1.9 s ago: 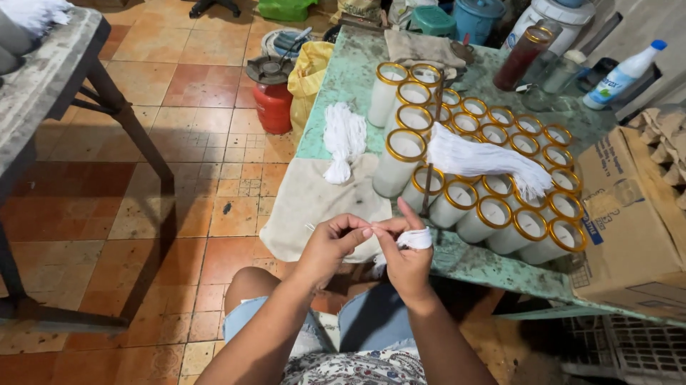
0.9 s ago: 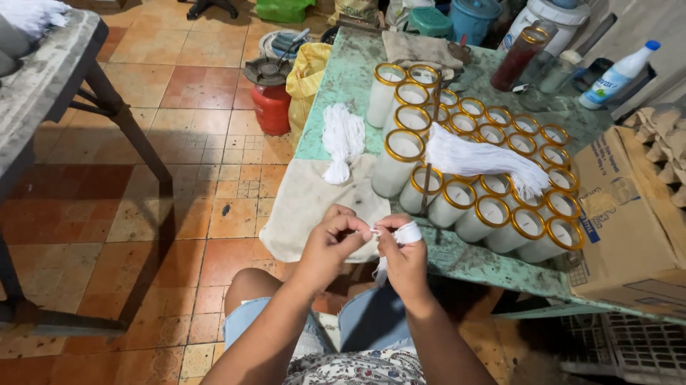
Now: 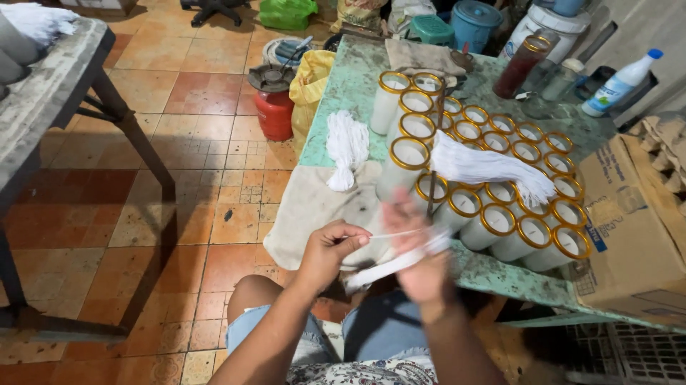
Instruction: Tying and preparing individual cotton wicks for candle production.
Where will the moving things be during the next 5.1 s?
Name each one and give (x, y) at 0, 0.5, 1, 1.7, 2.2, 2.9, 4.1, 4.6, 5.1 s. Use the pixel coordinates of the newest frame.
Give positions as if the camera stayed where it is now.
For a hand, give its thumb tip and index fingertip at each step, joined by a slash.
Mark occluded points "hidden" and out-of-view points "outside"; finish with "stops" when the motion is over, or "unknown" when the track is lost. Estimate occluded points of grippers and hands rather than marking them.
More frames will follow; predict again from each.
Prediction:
small bunch of looped white cotton wicks: (402, 261) (368, 247) (365, 248) (359, 221) (411, 282) (417, 288) (418, 278) (432, 274) (408, 273)
single white cotton wick strand: hidden hidden hidden (345, 202) (359, 238) (362, 243) (384, 233) (370, 254) (366, 239)
left hand: (368, 239)/(368, 235) (325, 209)/(326, 209) (326, 213)/(328, 212) (328, 212)/(328, 198) (310, 224)/(313, 226) (304, 229)/(303, 226) (350, 235)/(359, 229) (336, 239)/(340, 240) (332, 227)/(336, 223)
right hand: (436, 239)/(409, 226) (355, 191)/(352, 185) (347, 179)/(349, 180) (343, 218)/(341, 227) (411, 249)/(412, 249) (426, 242)/(423, 262) (414, 238)/(406, 221) (430, 245)/(428, 235) (401, 248)/(399, 247)

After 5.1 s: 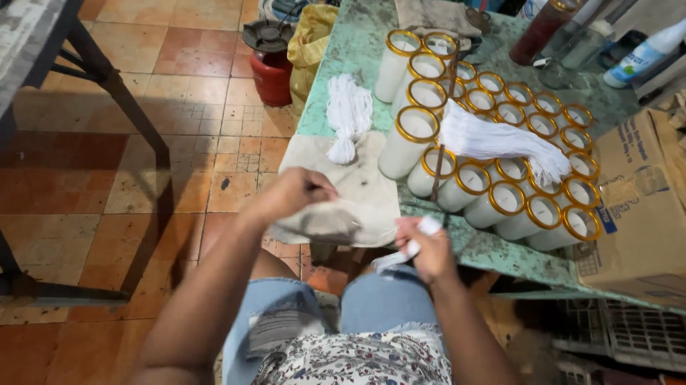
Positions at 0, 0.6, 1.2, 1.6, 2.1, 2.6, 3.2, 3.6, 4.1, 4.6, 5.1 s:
small bunch of looped white cotton wicks: (409, 249) (427, 260) (418, 259) (484, 241) (397, 204) (355, 253) (401, 218) (396, 227) (379, 243) (423, 234) (364, 187)
single white cotton wick strand: (368, 214) (395, 205) (370, 215) (395, 196) (362, 198) (365, 229) (364, 212) (366, 209) (360, 214) hidden hidden
left hand: (333, 201)/(338, 197) (352, 228)/(350, 225) (333, 184)/(335, 184) (321, 174)/(316, 172) (369, 201)/(372, 186) (373, 230)/(374, 227) (360, 215)/(360, 215) (360, 213)/(360, 212) (369, 213)/(371, 209) (375, 239)/(376, 238) (322, 178)/(324, 178)
right hand: (404, 224)/(402, 222) (449, 223)/(442, 220) (413, 230)/(412, 227) (471, 220)/(472, 220) (365, 199)/(365, 197) (350, 210)/(352, 215) (372, 210)/(370, 208) (375, 212)/(375, 210) (396, 201)/(367, 198) (521, 186)/(484, 161) (352, 164)/(352, 157)

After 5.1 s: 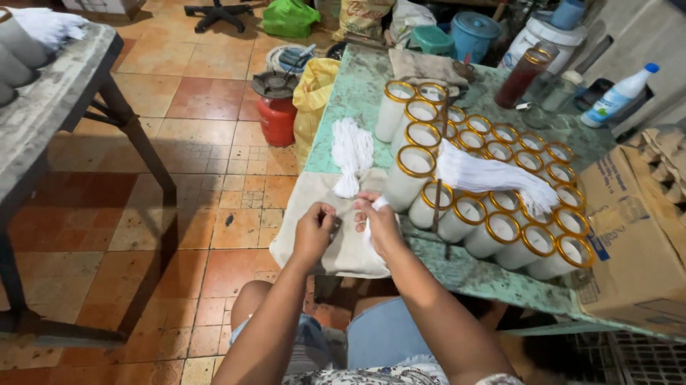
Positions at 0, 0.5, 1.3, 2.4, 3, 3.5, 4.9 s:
small bunch of looped white cotton wicks: (371, 222) (365, 229) (367, 224) (411, 272) (412, 273) (426, 275) (362, 279)
single white cotton wick strand: hidden hidden (363, 194) (361, 238) (369, 238) (367, 232) (348, 246)
left hand: (332, 214)/(334, 213) (334, 218)/(336, 217) (336, 215)/(337, 215) (298, 221)/(298, 217) (319, 223)/(320, 222) (301, 214)/(301, 213) (370, 247)/(373, 244)
right hand: (359, 200)/(359, 194) (357, 193)/(353, 194) (367, 198)/(370, 197) (426, 242)/(428, 236) (427, 237)/(429, 236) (436, 253)/(442, 244) (365, 246)/(355, 233)

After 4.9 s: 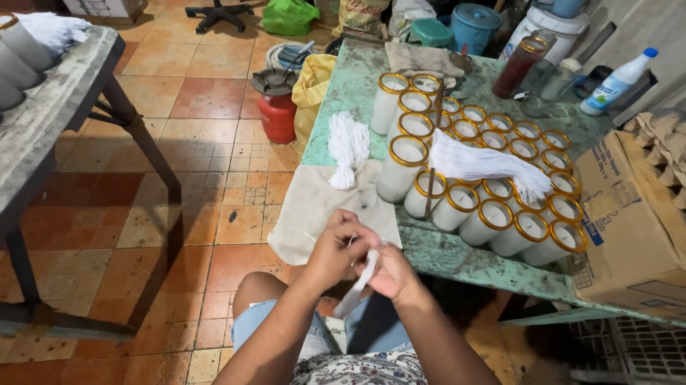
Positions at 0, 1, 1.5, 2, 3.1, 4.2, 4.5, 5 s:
small bunch of looped white cotton wicks: (364, 275) (378, 212) (362, 209) (363, 222) (437, 229) (473, 232) (481, 217) (503, 219)
wooden rod hung with white wicks: (456, 159) (456, 159) (456, 159) (456, 159) (456, 159) (474, 158) (488, 163) (516, 171)
single white cotton wick strand: (349, 242) (360, 172) (355, 181) hidden hidden hidden hidden hidden
left hand: (371, 242)/(374, 239) (362, 176)/(361, 172) (361, 178)/(361, 172) (361, 207)/(367, 202) (383, 242)/(388, 237) (448, 226)/(443, 220) (445, 248)/(442, 238) (440, 287)/(442, 277)
right hand: (367, 242)/(357, 228) (365, 172)/(365, 169) (351, 215)/(348, 203) (349, 248)/(350, 238) (521, 190)/(520, 199) (463, 208)/(463, 205) (465, 193)/(482, 192) (479, 202)/(506, 207)

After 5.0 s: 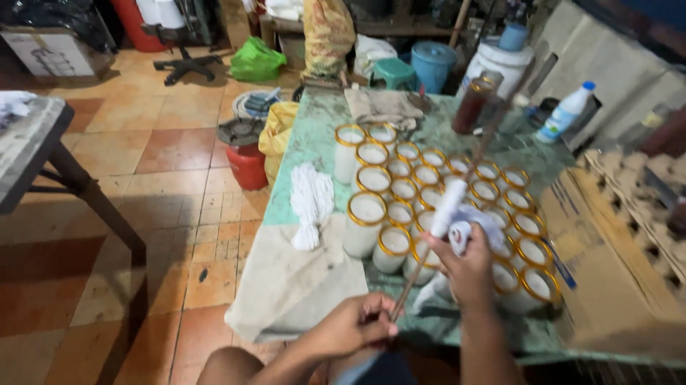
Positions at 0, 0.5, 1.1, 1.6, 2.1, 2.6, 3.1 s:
small bunch of looped white cotton wicks: (452, 251) (508, 370) (488, 334) (391, 277) (392, 261) (395, 242) (380, 252)
wooden rod hung with white wicks: (454, 205) (506, 328) (347, 269) (243, 266) (256, 296) (260, 292) (256, 296)
left hand: (398, 331)/(399, 319) outside (288, 296)/(300, 288) (170, 292)/(173, 290) (196, 316)/(200, 312) (203, 310)/(204, 305) (203, 315)/(208, 315)
right hand: (428, 236)/(454, 239) (467, 377)/(480, 339) (486, 308)/(516, 291) (414, 221)/(410, 229) (404, 228)/(402, 216) (387, 235)/(388, 225) (394, 245)/(377, 230)

